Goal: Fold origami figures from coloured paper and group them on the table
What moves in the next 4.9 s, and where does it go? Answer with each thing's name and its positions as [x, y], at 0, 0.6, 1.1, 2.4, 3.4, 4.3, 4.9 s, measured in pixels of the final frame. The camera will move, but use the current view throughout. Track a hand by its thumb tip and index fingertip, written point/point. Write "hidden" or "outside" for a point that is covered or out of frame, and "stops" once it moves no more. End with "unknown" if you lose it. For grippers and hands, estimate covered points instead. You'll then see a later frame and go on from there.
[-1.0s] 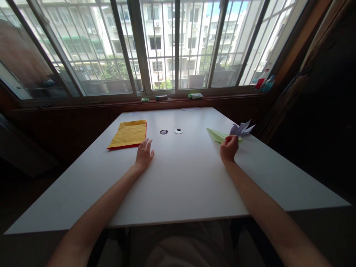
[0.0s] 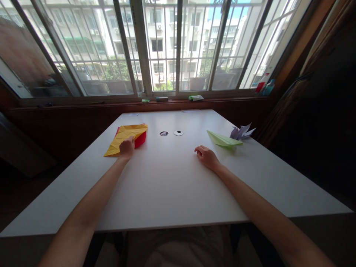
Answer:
yellow origami paper: [127, 138] [158, 144] [158, 143] [180, 186] [179, 160] [179, 176] [177, 172]
left hand: [133, 139]/[132, 138] [165, 160]/[169, 160] [163, 160]/[169, 157] [170, 165]/[170, 158] [160, 155]/[160, 152] [177, 171]/[178, 162] [172, 166]/[171, 157]
right hand: [200, 153]/[195, 153] [225, 144]/[226, 140] [235, 144]/[229, 136] [195, 149]/[195, 140] [194, 154]/[190, 151] [184, 160]/[179, 153] [183, 163]/[185, 152]

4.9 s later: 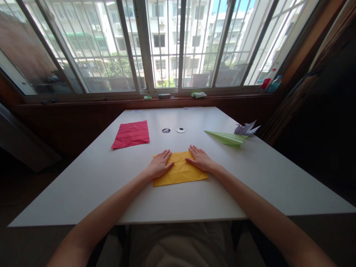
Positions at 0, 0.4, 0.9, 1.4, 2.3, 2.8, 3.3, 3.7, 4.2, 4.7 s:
yellow origami paper: [179, 168] [180, 169] [180, 168] [176, 170] [176, 171] [176, 169] [171, 171] [170, 173] [175, 170] [177, 168]
left hand: [174, 163]/[173, 153] [175, 164]/[181, 160] [176, 166]/[179, 160] [173, 163]/[175, 158] [178, 166]/[177, 158] [174, 166]/[176, 158] [168, 161]/[161, 154] [165, 161]/[159, 156] [171, 161]/[175, 162] [175, 167]/[179, 169]
right hand: [185, 159]/[187, 149] [189, 161]/[191, 154] [187, 155]/[190, 143] [186, 164]/[181, 168] [183, 164]/[178, 164] [184, 164]/[176, 162] [181, 166]/[174, 165] [182, 168]/[173, 166] [180, 166]/[173, 163] [183, 165]/[176, 161]

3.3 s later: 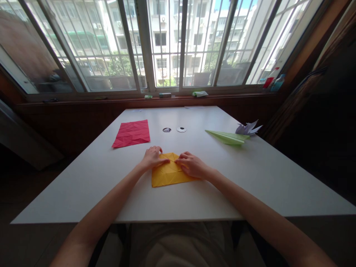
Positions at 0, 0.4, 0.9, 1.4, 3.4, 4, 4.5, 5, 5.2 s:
yellow origami paper: [171, 171] [171, 172] [176, 169] [178, 167] [177, 161] [178, 163] [175, 154] stops
left hand: [169, 160]/[162, 154] [166, 161]/[159, 155] [171, 160]/[176, 161] [176, 166]/[179, 169] [173, 170]/[176, 166] [170, 162]/[177, 162] [177, 166]/[178, 156] [174, 163]/[171, 152] [174, 161]/[169, 151]
right hand: [182, 166]/[175, 164] [183, 167]/[173, 165] [181, 165]/[174, 162] [183, 165]/[177, 160] [186, 163]/[185, 166] [187, 160]/[182, 158] [178, 166]/[174, 156] [178, 167]/[177, 155] [180, 165]/[181, 153]

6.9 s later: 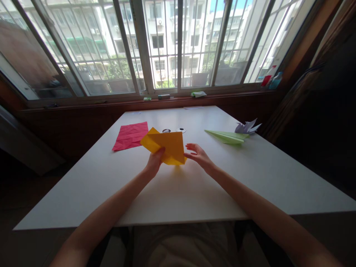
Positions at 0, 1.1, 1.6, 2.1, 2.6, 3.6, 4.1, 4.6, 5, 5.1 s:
yellow origami paper: [167, 146] [178, 158] [178, 157] [180, 156] [179, 152] [177, 155] [181, 149] [174, 151] [174, 153] [172, 153]
left hand: [165, 149]/[166, 144] [176, 167]/[177, 166] [168, 160]/[171, 155] [169, 161]/[176, 156] [179, 171]/[179, 157] [169, 159]/[168, 160] [172, 157]/[171, 157] [168, 148]/[171, 141] [165, 152]/[169, 141] [165, 151]/[168, 139]
right hand: [185, 153]/[186, 146] [188, 161]/[185, 159] [190, 159]/[187, 155] [193, 156]/[188, 153] [178, 170]/[176, 156] [186, 157]/[184, 152] [179, 155]/[177, 153] [182, 149]/[178, 143] [184, 150]/[178, 143] [184, 152]/[178, 145]

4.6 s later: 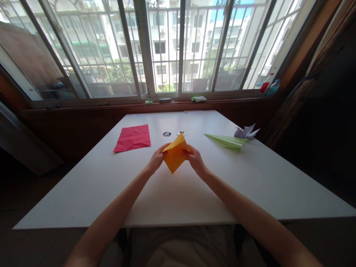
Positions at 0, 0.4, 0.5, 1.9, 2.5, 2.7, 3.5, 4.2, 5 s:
left hand: [169, 151]/[172, 144] [167, 154]/[171, 143] [166, 154]/[169, 142] [171, 155]/[174, 153] [171, 154]/[172, 152] [171, 154]/[174, 155] [171, 155]/[173, 155] [175, 158]/[176, 156] [164, 150]/[166, 151]
right hand: [183, 151]/[178, 146] [184, 153]/[179, 146] [184, 155]/[179, 148] [182, 151]/[184, 142] [178, 161]/[176, 153] [178, 158]/[175, 152] [180, 157]/[174, 156] [183, 152]/[182, 146] [183, 155]/[179, 151]

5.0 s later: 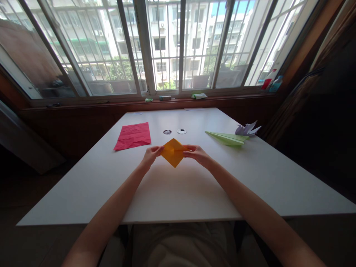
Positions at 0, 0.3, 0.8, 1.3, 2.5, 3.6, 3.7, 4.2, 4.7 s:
yellow origami paper: [174, 153] [173, 153] [173, 146] [173, 147] [173, 149] [174, 143] [174, 144] [176, 149] [176, 152]
left hand: [164, 147]/[166, 149] [165, 148]/[164, 143] [177, 155]/[178, 146] [168, 148]/[169, 148] [167, 148]/[163, 137] [165, 146]/[167, 145] [166, 146]/[165, 142] [170, 151]/[169, 146] [174, 155]/[177, 149]
right hand: [184, 152]/[179, 148] [183, 149]/[181, 144] [178, 156]/[175, 150] [190, 144]/[187, 142] [185, 147]/[184, 142] [184, 146]/[186, 147] [184, 147]/[186, 145] [182, 150]/[184, 145] [180, 150]/[181, 148]

